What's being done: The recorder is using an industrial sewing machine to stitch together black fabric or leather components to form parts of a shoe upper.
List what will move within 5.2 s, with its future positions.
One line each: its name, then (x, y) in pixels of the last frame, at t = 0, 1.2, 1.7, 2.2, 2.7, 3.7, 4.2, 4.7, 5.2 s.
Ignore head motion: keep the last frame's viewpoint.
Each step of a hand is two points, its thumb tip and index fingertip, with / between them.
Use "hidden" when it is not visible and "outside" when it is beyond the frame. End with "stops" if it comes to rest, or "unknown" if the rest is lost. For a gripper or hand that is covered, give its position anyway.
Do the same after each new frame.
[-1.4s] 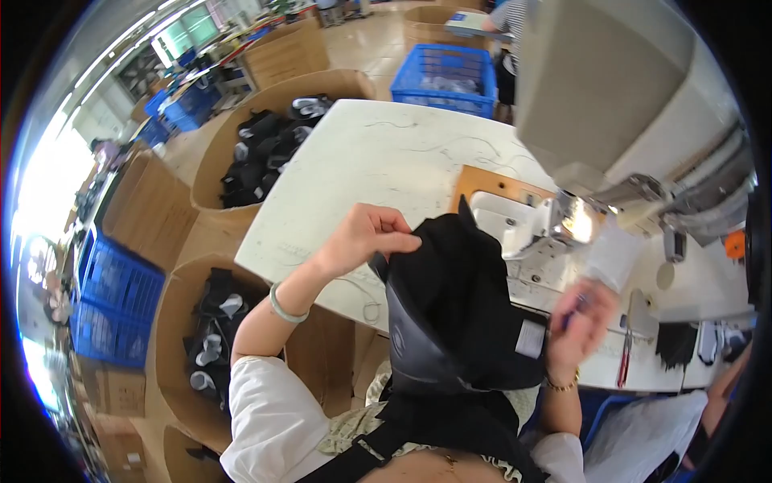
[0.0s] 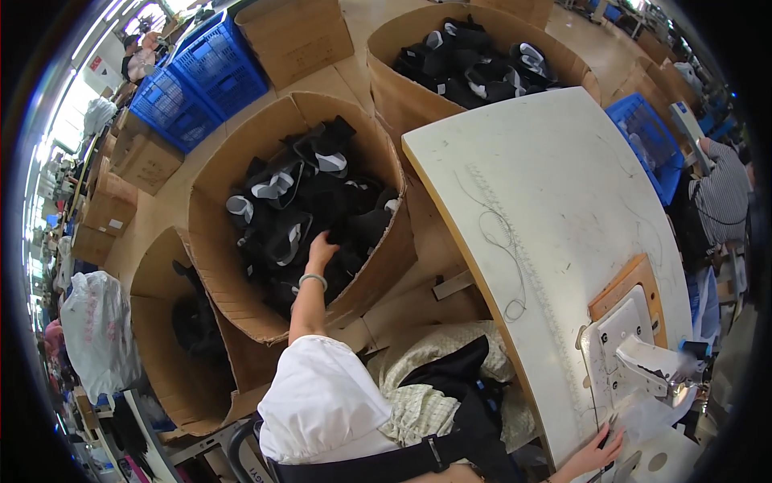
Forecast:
black shoe upper: (346, 235) (499, 132) (629, 291) (611, 296) (605, 305) (625, 312) (625, 301) (624, 303) (652, 244)
blue-handled thread snips: (607, 433) (621, 445) stops
left hand: (338, 248)/(327, 232) (472, 118)/(446, 120) (631, 215)/(632, 227) (632, 283)/(666, 275) (632, 270)/(652, 260) (592, 317)/(615, 308) (571, 306)/(602, 308) (578, 312)/(597, 309) (676, 192)/(681, 151)
right hand: (610, 427)/(622, 426) (585, 365)/(613, 349) (655, 328)/(647, 301) (652, 303)/(631, 281) (626, 347)/(656, 329) (604, 375)/(625, 352) (603, 368)/(621, 343) (600, 367)/(611, 351) (668, 255)/(671, 257)

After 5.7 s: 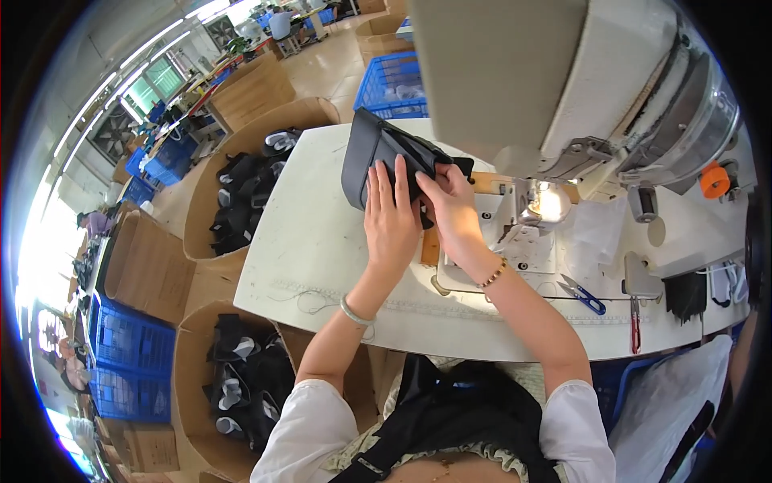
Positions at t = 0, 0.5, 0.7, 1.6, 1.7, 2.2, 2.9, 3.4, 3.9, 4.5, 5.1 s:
black shoe upper: (392, 163) (473, 192) (482, 203) (494, 202) (493, 205) (507, 212) (516, 218) (521, 228) (523, 230) (523, 228) (516, 221)
left hand: (410, 197)/(398, 159) (454, 163)/(462, 147) (478, 171)/(488, 157) (471, 183)/(477, 181) (463, 186)/(476, 180) (457, 199)/(478, 182) (478, 213)/(498, 197) (483, 232)/(505, 206) (487, 231)/(507, 206) (486, 227)/(504, 202) (474, 218)/(500, 195)
right hand: (423, 175)/(429, 169) (568, 180)/(563, 177) (547, 180)/(543, 173) (556, 203)/(551, 188) (557, 207)/(552, 191) (570, 216)/(562, 199) (564, 234)/(553, 214) (570, 255)/(542, 234) (572, 254)/(547, 233) (570, 243)/(568, 233) (570, 246)/(544, 225)

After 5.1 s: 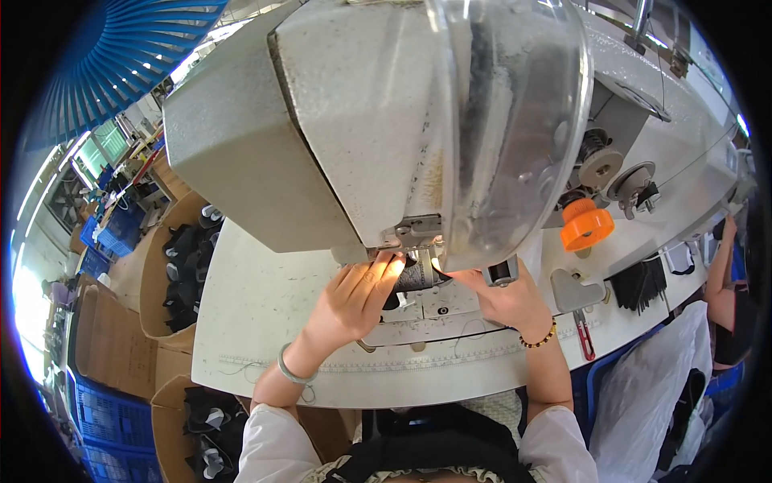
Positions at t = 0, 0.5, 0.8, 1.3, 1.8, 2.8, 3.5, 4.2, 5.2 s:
black shoe upper: (416, 277) (411, 280) (397, 296) (396, 298) (391, 281) (399, 275) (388, 279) (388, 252) (416, 268)
left hand: (374, 282)/(392, 257) (378, 274)/(389, 261) (374, 278)/(387, 270) (373, 277)/(385, 271) (375, 278)/(396, 266) (373, 263)/(392, 255) (362, 267)/(381, 257) (369, 234)/(364, 219) (380, 268)/(387, 255)
right hand: (483, 285)/(446, 274) (477, 280)/(465, 266) (474, 282)/(461, 268) (477, 282)/(460, 266) (477, 274)/(460, 257) (470, 268)/(461, 253) (461, 260)/(461, 246) (415, 206)/(421, 193) (466, 258)/(456, 244)

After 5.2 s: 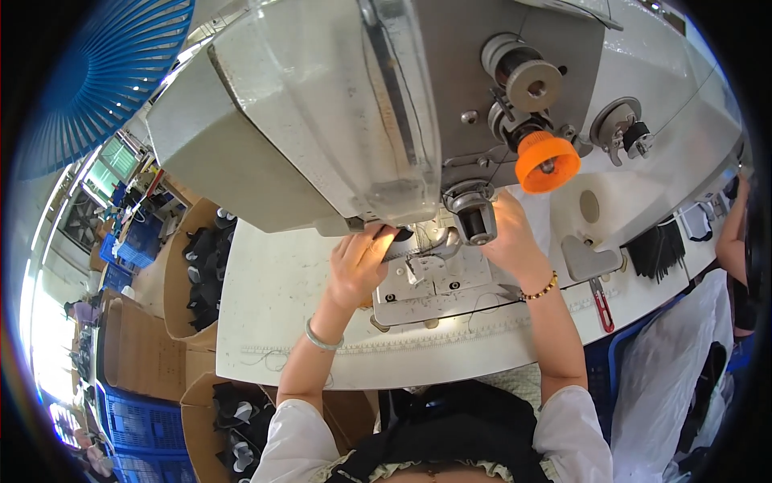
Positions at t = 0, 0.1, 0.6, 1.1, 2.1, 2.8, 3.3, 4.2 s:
black shoe upper: (416, 243) (417, 244) (418, 253) (410, 272) (426, 261) stops
left hand: (383, 247)/(387, 233) (384, 247)/(387, 233) (382, 258)/(398, 240) (381, 267)/(399, 251) (385, 257)/(401, 244) stops
right hand: (466, 229)/(453, 215) (471, 231)/(458, 217) (474, 232)/(461, 217) (478, 246)/(458, 227) (475, 233)/(463, 223) stops

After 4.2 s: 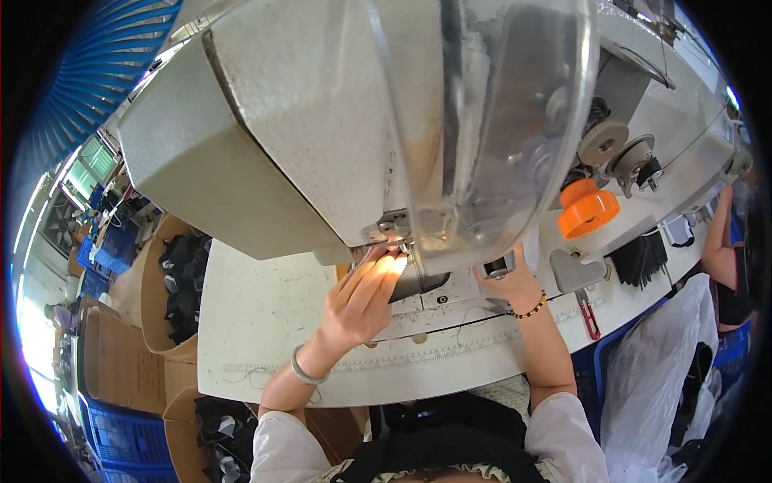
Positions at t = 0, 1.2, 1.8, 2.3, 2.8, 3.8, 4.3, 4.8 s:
black shoe upper: (420, 280) (415, 272) (408, 260) (412, 258) (413, 258) (405, 253) (404, 257) (359, 248)
left hand: (375, 275)/(394, 261) (381, 271)/(391, 265) (374, 267)/(390, 259) (376, 264)/(390, 255) (381, 261)/(391, 254) (378, 254)/(380, 250) (381, 254)/(383, 248) (316, 230)/(312, 223)
right hand: (472, 249)/(460, 243) (468, 251)/(455, 245) (455, 266)/(462, 254) (455, 271)/(451, 254) (459, 267)/(455, 258) (455, 258)/(444, 234) (451, 256)/(453, 244) (465, 256)/(467, 238)

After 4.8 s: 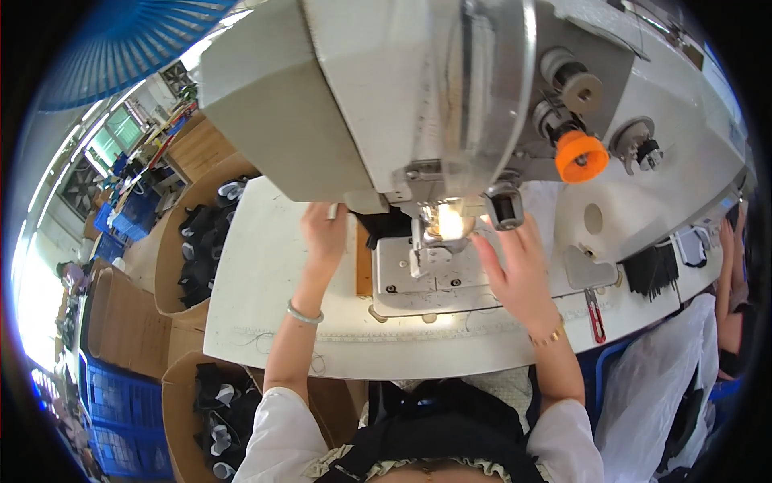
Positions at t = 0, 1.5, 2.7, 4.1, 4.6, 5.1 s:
black shoe upper: (384, 225) (401, 372) (395, 361) (397, 361) (393, 353) (228, 233)
blue-handled thread snips: hidden (445, 295) (436, 289) (394, 295) (429, 269) (517, 284)
left hand: (344, 203)/(341, 196) (409, 289)/(406, 299) (362, 321)/(371, 300) (365, 302)/(379, 290) (359, 295)/(370, 285) (202, 282)/(217, 272)
right hand: (483, 239)/(486, 221) (457, 307)/(452, 282) (427, 306)/(438, 267) (418, 305)/(407, 279) (425, 288)/(431, 253) (505, 288)/(507, 269)

